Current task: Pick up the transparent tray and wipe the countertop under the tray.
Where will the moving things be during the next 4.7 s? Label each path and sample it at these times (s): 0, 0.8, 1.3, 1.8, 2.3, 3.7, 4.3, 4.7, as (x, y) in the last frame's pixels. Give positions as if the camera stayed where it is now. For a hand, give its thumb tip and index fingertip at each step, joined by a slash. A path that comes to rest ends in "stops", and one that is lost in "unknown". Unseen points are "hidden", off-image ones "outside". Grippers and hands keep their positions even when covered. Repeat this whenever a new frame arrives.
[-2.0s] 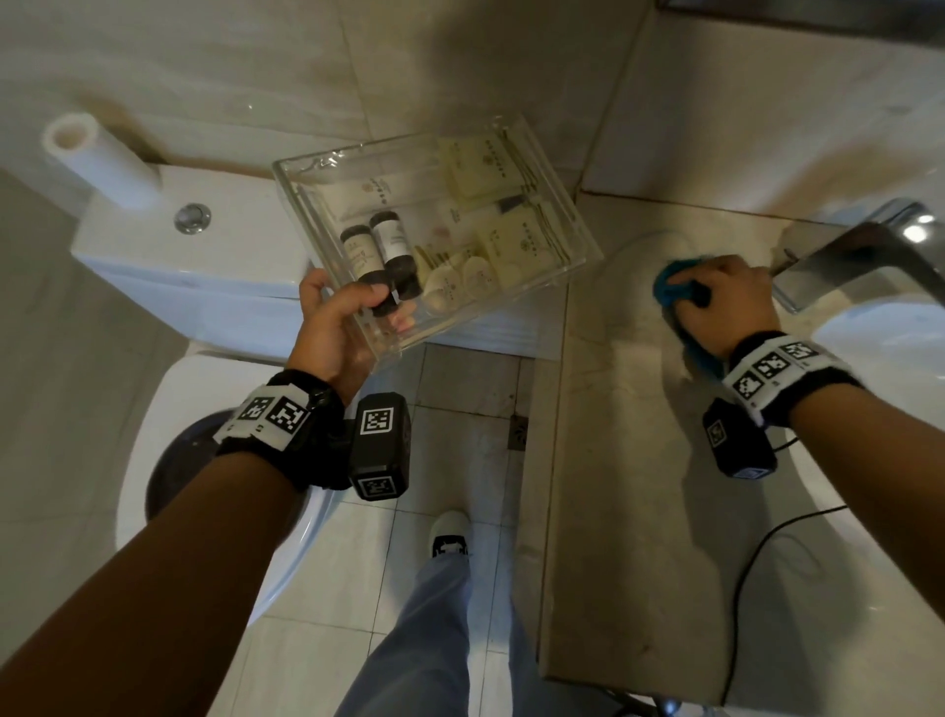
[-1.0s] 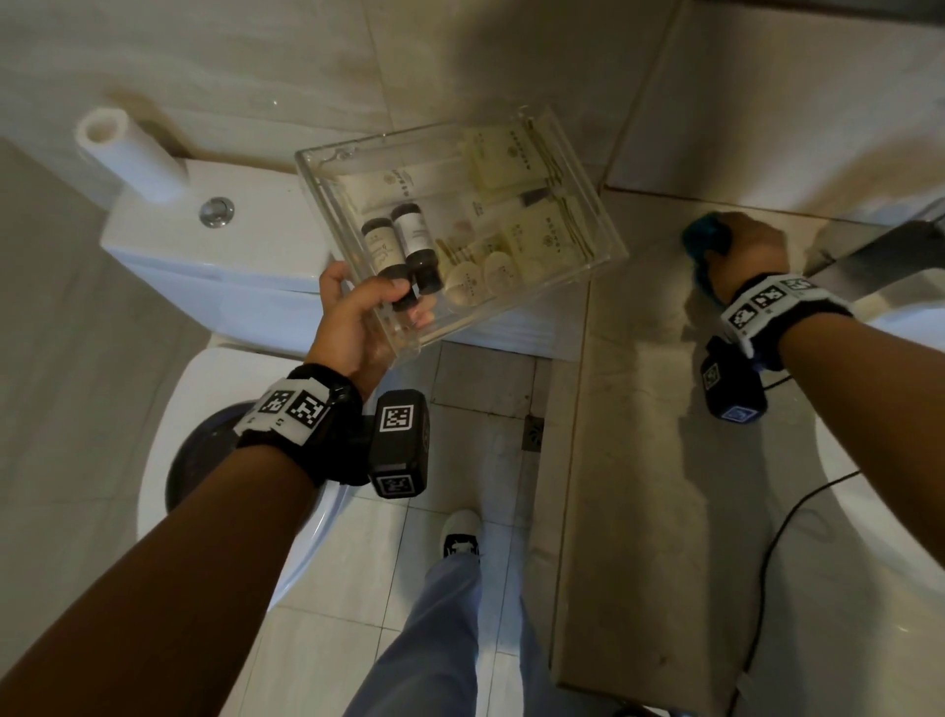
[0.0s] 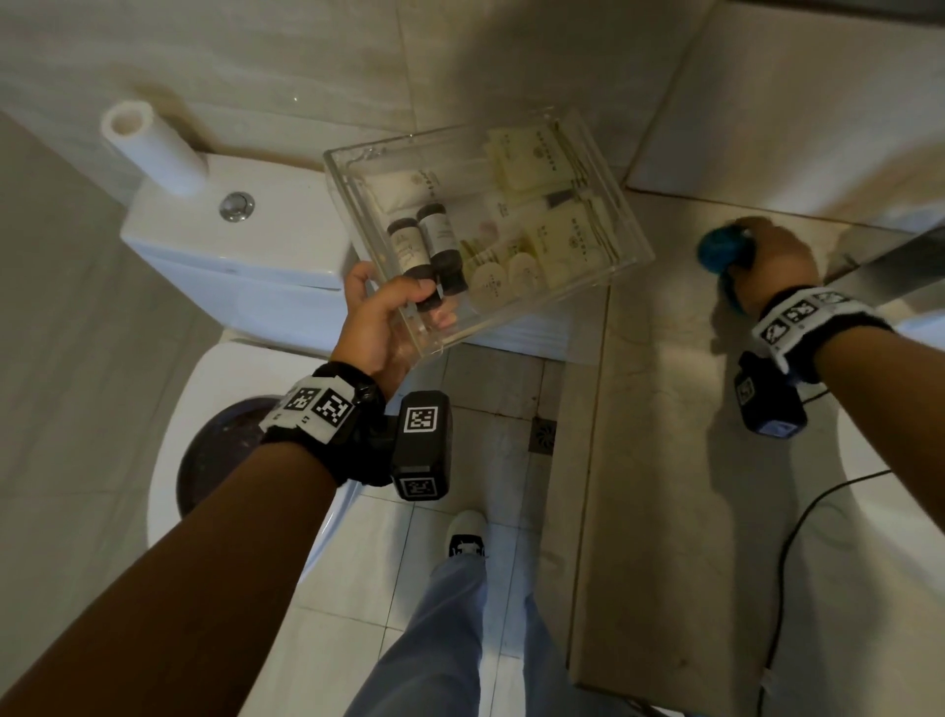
transparent toiletry tray: (486, 226) (477, 231) (499, 241) (509, 235) (504, 230) (484, 218) (484, 226) (516, 239)
blue cloth: (723, 253) (676, 264) (780, 270) (765, 282) (774, 271) (732, 234) (710, 256) (805, 314)
left hand: (428, 292)/(388, 256) (420, 302)/(380, 263) (446, 315)/(399, 273) (452, 305)/(409, 267) (449, 301)/(405, 263) (429, 284)/(386, 251) (431, 295)/(389, 259) (456, 306)/(416, 270)
right hand: (737, 268)/(740, 227) (690, 297)/(677, 251) (777, 296)/(776, 259) (766, 315)/(767, 265) (785, 275)/(777, 250) (725, 244)/(721, 224) (711, 287)/(701, 251) (799, 339)/(798, 307)

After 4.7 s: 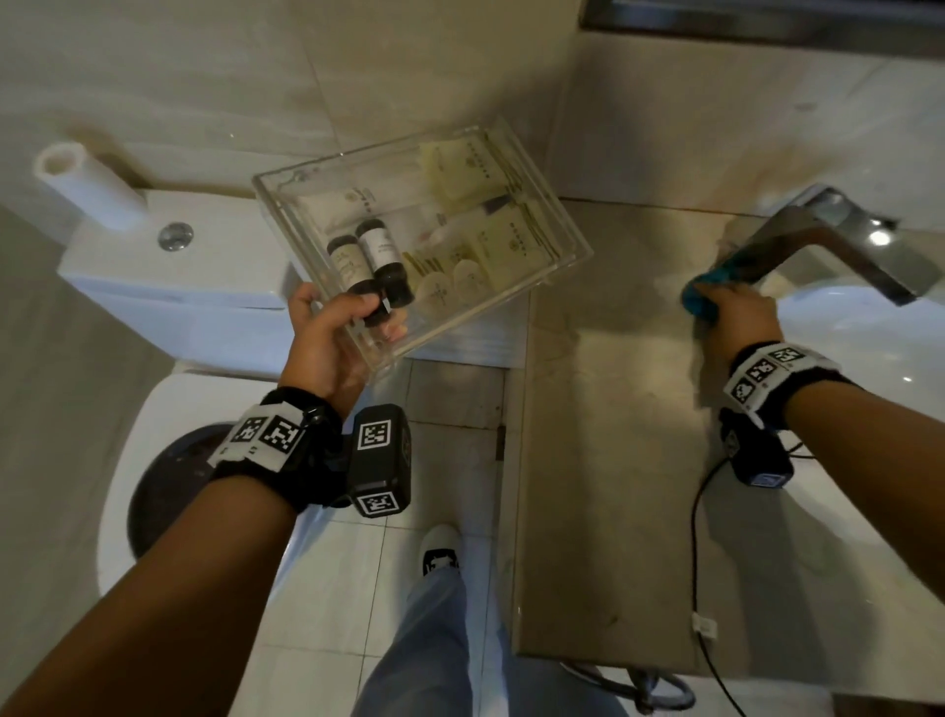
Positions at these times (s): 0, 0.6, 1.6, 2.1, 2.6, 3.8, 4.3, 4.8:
transparent toiletry tray: (422, 239) (441, 256) (467, 255) (497, 263) (514, 272) (543, 271) (558, 268) (593, 264)
blue cloth: (701, 294) (721, 331) (681, 370) (642, 409) (617, 432) (716, 379) (710, 376) (707, 382)
left hand: (372, 303)/(335, 274) (391, 325)/(355, 304) (425, 325)/(391, 309) (456, 329)/(413, 311) (471, 337)/(428, 314) (503, 314)/(463, 298) (507, 300)/(507, 296) (536, 279)/(520, 281)
right hand: (699, 316)/(697, 289) (723, 352)/(713, 320) (685, 380)/(680, 357) (667, 430)/(634, 390) (626, 459)/(600, 419) (735, 395)/(699, 353) (726, 394)/(693, 353) (726, 400)/(696, 357)

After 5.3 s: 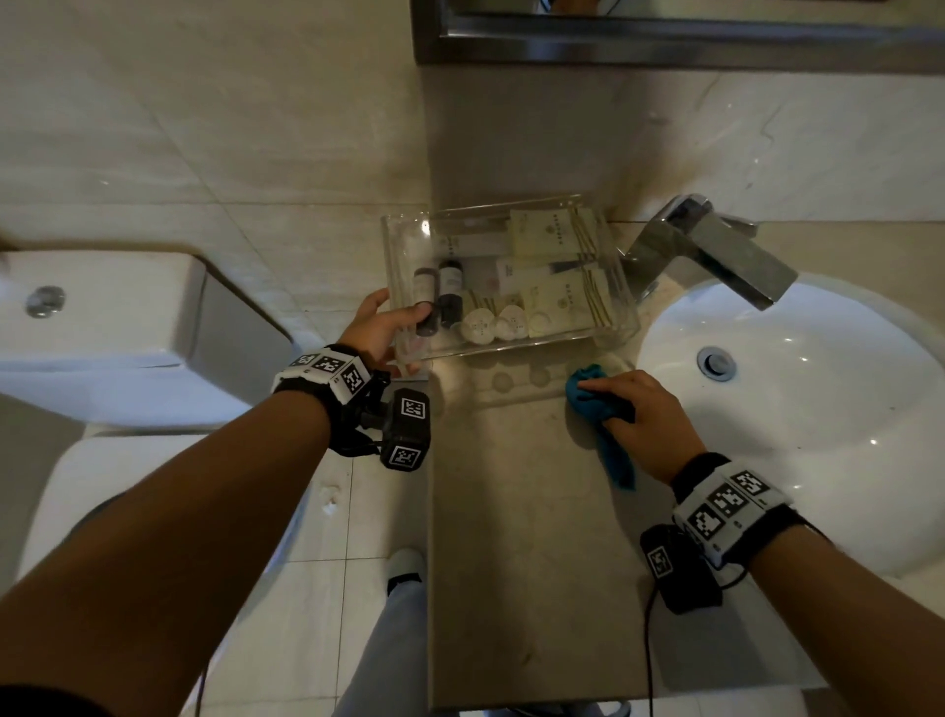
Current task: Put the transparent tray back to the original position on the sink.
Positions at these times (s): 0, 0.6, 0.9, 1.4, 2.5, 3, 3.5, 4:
blue cloth: (598, 405) (593, 405) (592, 404) (591, 441) (553, 570) (557, 591) (563, 606) (563, 606)
left hand: (424, 311)/(401, 295) (423, 289)/(406, 277) (417, 280)/(380, 254) (508, 418)/(504, 373) (548, 596)/(545, 560) (511, 620)/(535, 592) (515, 613)/(515, 560) (492, 406)/(483, 381)
right hand: (613, 422)/(583, 384) (608, 422)/(579, 385) (604, 421)/(576, 385) (586, 446)/(581, 417) (595, 565)/(571, 511) (642, 574)/(617, 556) (644, 602)/(622, 557) (643, 406)/(634, 378)

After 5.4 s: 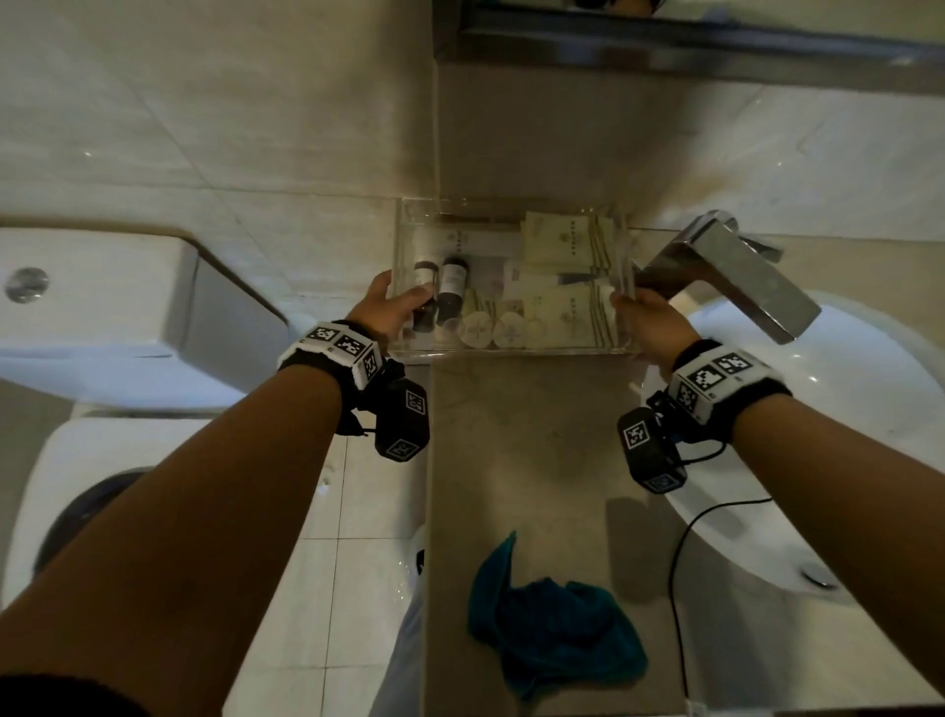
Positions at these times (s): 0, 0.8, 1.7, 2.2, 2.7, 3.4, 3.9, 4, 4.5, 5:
transparent toiletry tray: (512, 282) (510, 299) (536, 369) (587, 475) (609, 593) outside outside outside outside outside
left hand: (430, 287)/(407, 279) (429, 331)/(392, 282) (436, 438)/(385, 354) (461, 536)/(420, 456) (478, 603)/(447, 584) outside/(797, 669) outside/(933, 645) outside/(928, 625) outside/(926, 471) outside
right hand: (607, 288)/(608, 295) (600, 306)/(594, 308) (647, 391)/(624, 365) (724, 513)/(680, 459) (748, 613)/(743, 580) outside outside outside outside outside

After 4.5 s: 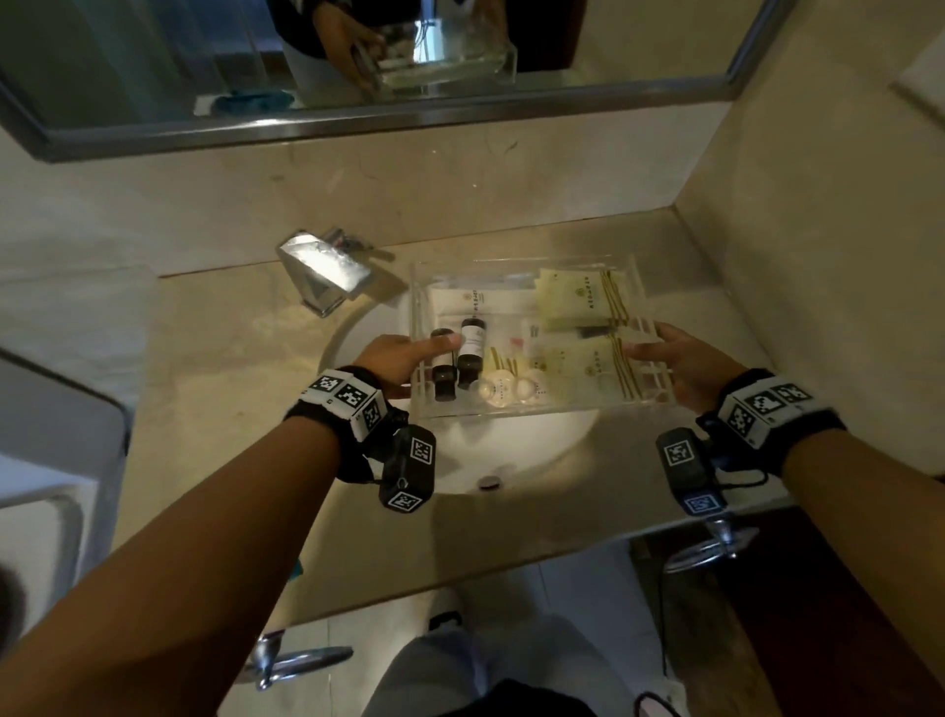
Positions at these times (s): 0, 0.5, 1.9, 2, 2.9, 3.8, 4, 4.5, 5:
transparent toiletry tray: (534, 339) (576, 302) (594, 284) (593, 283) (595, 279) (610, 270) (614, 270) (617, 268) (625, 259)
left hand: (461, 335)/(444, 357) (539, 287)/(494, 304) (559, 270)/(519, 270) (559, 268)/(519, 268) (558, 265)/(522, 261) (566, 285)/(540, 261) (570, 284)/(542, 263) (576, 300)/(544, 272) (591, 297)/(555, 257)
right hand: (622, 349)/(611, 335) (667, 299)/(662, 285) (666, 271)/(670, 259) (664, 269)/(668, 257) (667, 264)/(662, 255) (692, 275)/(704, 269) (701, 285)/(713, 282) (688, 293)/(678, 293) (709, 278)/(704, 274)

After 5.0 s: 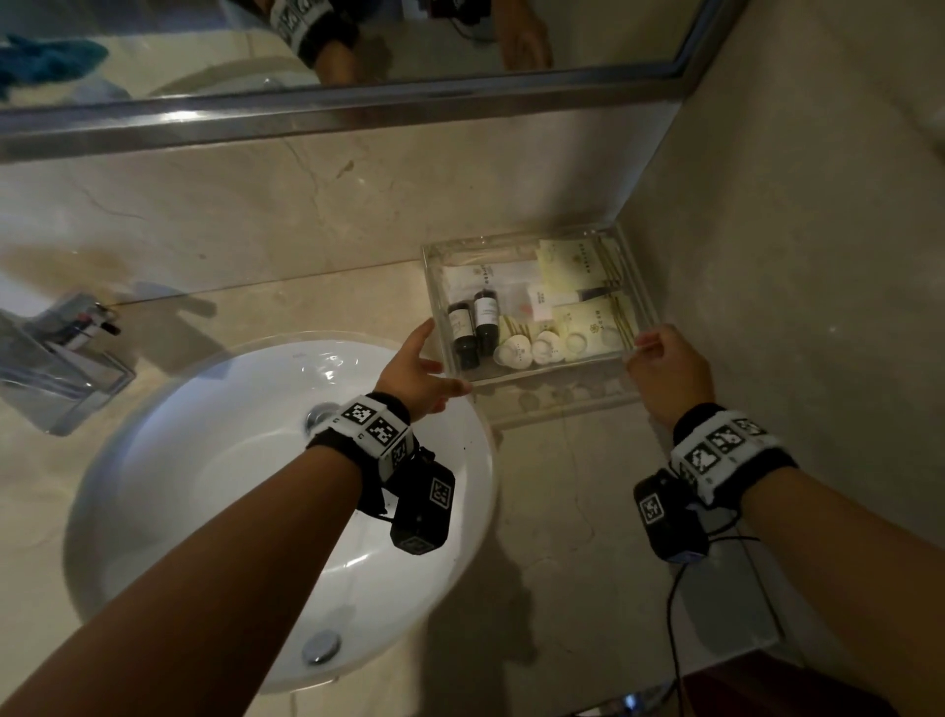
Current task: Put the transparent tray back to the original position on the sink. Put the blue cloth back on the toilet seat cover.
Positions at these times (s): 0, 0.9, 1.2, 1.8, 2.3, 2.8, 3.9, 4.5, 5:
transparent toiletry tray: (539, 308) (546, 293) (546, 291) (543, 276) (543, 276) (543, 276) (543, 276) (543, 276) hidden
left hand: (470, 388)/(432, 319) (489, 365)/(448, 303) (491, 363)/(442, 303) (425, 385)/(425, 357) (270, 547)/(274, 513) outside outside outside outside
right hand: (634, 359)/(630, 349) (622, 342)/(603, 314) (624, 340)/(606, 304) (544, 368)/(534, 350) (429, 476)/(426, 463) (225, 567)/(235, 550) outside outside outside

